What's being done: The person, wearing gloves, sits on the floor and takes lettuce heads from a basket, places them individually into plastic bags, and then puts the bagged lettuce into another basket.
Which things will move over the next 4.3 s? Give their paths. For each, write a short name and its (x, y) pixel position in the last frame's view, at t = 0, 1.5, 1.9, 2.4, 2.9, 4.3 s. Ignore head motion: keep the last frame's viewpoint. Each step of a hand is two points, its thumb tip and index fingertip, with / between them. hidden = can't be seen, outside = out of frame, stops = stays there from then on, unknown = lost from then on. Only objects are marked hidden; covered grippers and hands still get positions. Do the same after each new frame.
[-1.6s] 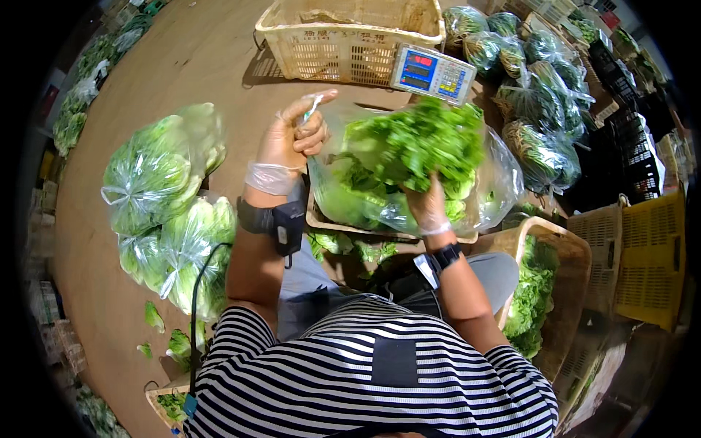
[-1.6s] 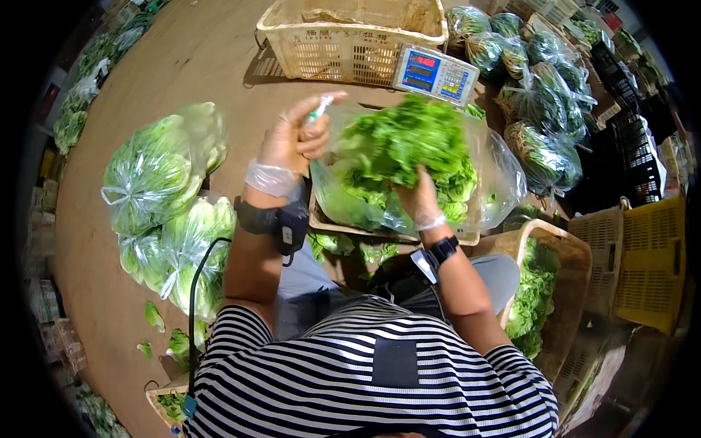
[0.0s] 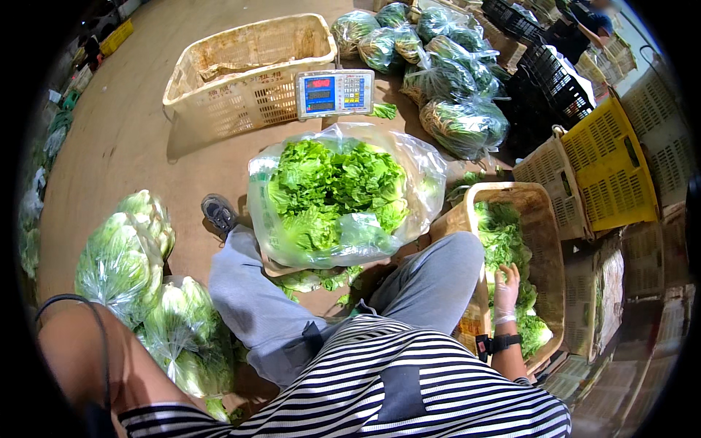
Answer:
pale-stemmed lettuce head: hidden (483, 304) (484, 294) (488, 294) (533, 299) (380, 227)
left hand: outside (500, 431)/(569, 374) (508, 416)/(569, 363) outside/(561, 401) outside/(602, 372) (341, 232)/(367, 216)
right hand: (498, 273)/(501, 268) (470, 285)/(467, 267) (463, 275)/(463, 272) (486, 294)/(489, 276) (561, 317)/(558, 307) (414, 277)/(439, 226)

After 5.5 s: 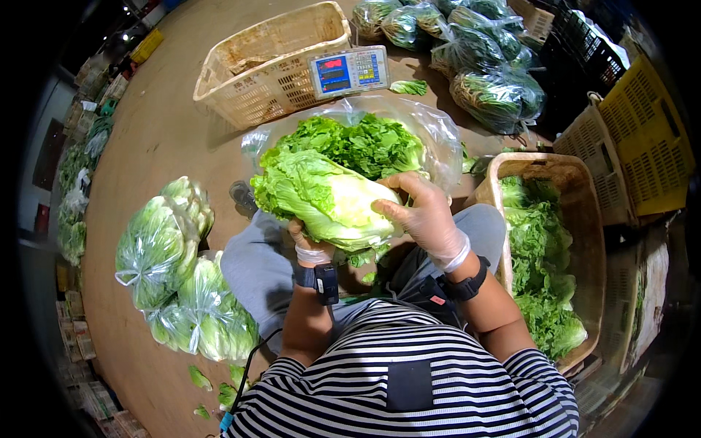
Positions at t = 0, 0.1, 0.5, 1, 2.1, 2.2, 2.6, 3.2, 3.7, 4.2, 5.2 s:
pale-stemmed lettuce head: (326, 199) (332, 197) (339, 159) (401, 186) (414, 199) stops
large loose-leafed lettuce head: (556, 331) (556, 331) (556, 331) (556, 331) (556, 331) (556, 331) (557, 320) (594, 310) (398, 174) (354, 177) (256, 210)
clear plastic bag: (353, 153) (353, 153) (358, 166) (385, 176) (382, 170) stops
left hand: (292, 218)/(312, 183) (297, 218)/(312, 184) (315, 173)/(320, 155) (393, 210)/(385, 208) (402, 199)/(404, 179) (411, 199)/(414, 180) (400, 199)/(401, 185) (433, 210)/(434, 200) (392, 203)/(411, 177) (330, 202)/(356, 179) (235, 244)/(255, 200)
right hand: (382, 205)/(386, 190) (388, 201)/(390, 186) (443, 153)/(461, 139) (507, 154)/(502, 147) (580, 347)/(578, 345) (580, 354)/(576, 352) (585, 325)/(582, 337) (608, 331)/(619, 333) (438, 282)/(486, 220) (379, 262)/(373, 246) (313, 275)/(296, 233)

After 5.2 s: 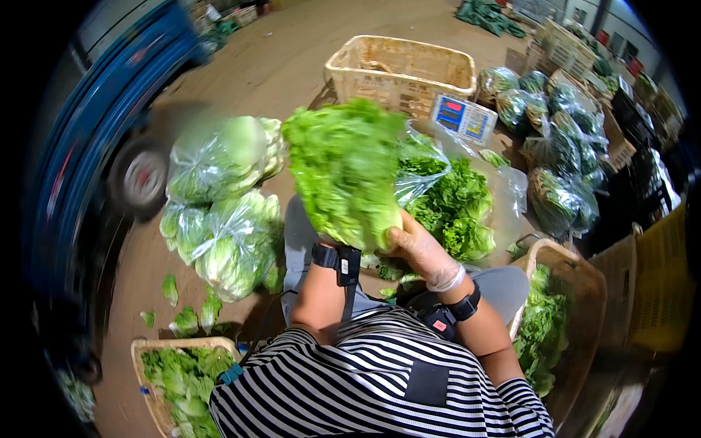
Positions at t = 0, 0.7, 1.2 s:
large loose-leafed lettuce head: (346, 173) (414, 181) (462, 162)
clear plastic bag: (449, 197) (449, 197) (437, 187)
left hand: (328, 181)/(361, 161) (376, 184)/(401, 179) (396, 198)/(397, 172)
right hand: (391, 228)/(380, 201) (437, 218)/(457, 193) (514, 181)/(503, 177)

